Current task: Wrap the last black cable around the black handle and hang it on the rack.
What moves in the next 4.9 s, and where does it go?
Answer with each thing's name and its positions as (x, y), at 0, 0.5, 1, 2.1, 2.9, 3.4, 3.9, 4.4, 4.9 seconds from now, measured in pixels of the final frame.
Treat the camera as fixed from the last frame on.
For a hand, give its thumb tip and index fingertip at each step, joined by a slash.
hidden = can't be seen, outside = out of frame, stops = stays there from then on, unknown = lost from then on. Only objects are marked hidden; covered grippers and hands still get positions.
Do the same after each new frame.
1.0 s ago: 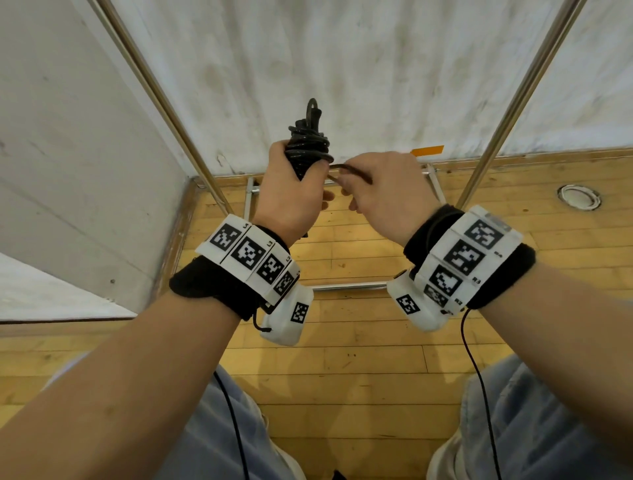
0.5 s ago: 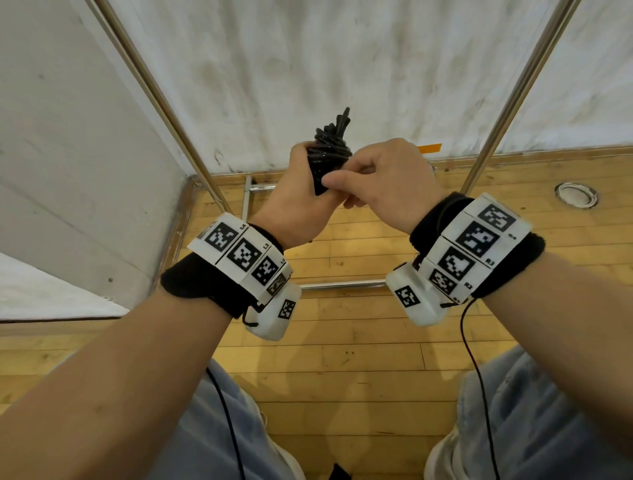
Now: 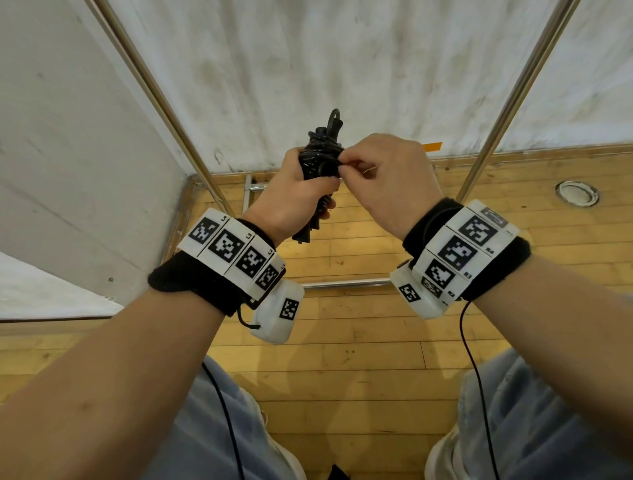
black handle wrapped with black cable: (318, 168) (318, 170) (323, 169) (324, 164) (331, 138) (340, 123) (349, 105) outside outside
left hand: (342, 178)/(323, 156) (334, 192)/(322, 155) (331, 156)/(330, 156) (324, 147)/(327, 145) (322, 131)/(328, 124) (372, 100)/(370, 84) (408, 19)/outside unknown
right hand: (341, 159)/(335, 155) (340, 157)/(336, 156) (341, 167)/(346, 170) (338, 170)/(337, 171) (381, 134)/(376, 151) (436, 63)/(413, 90) outside unknown

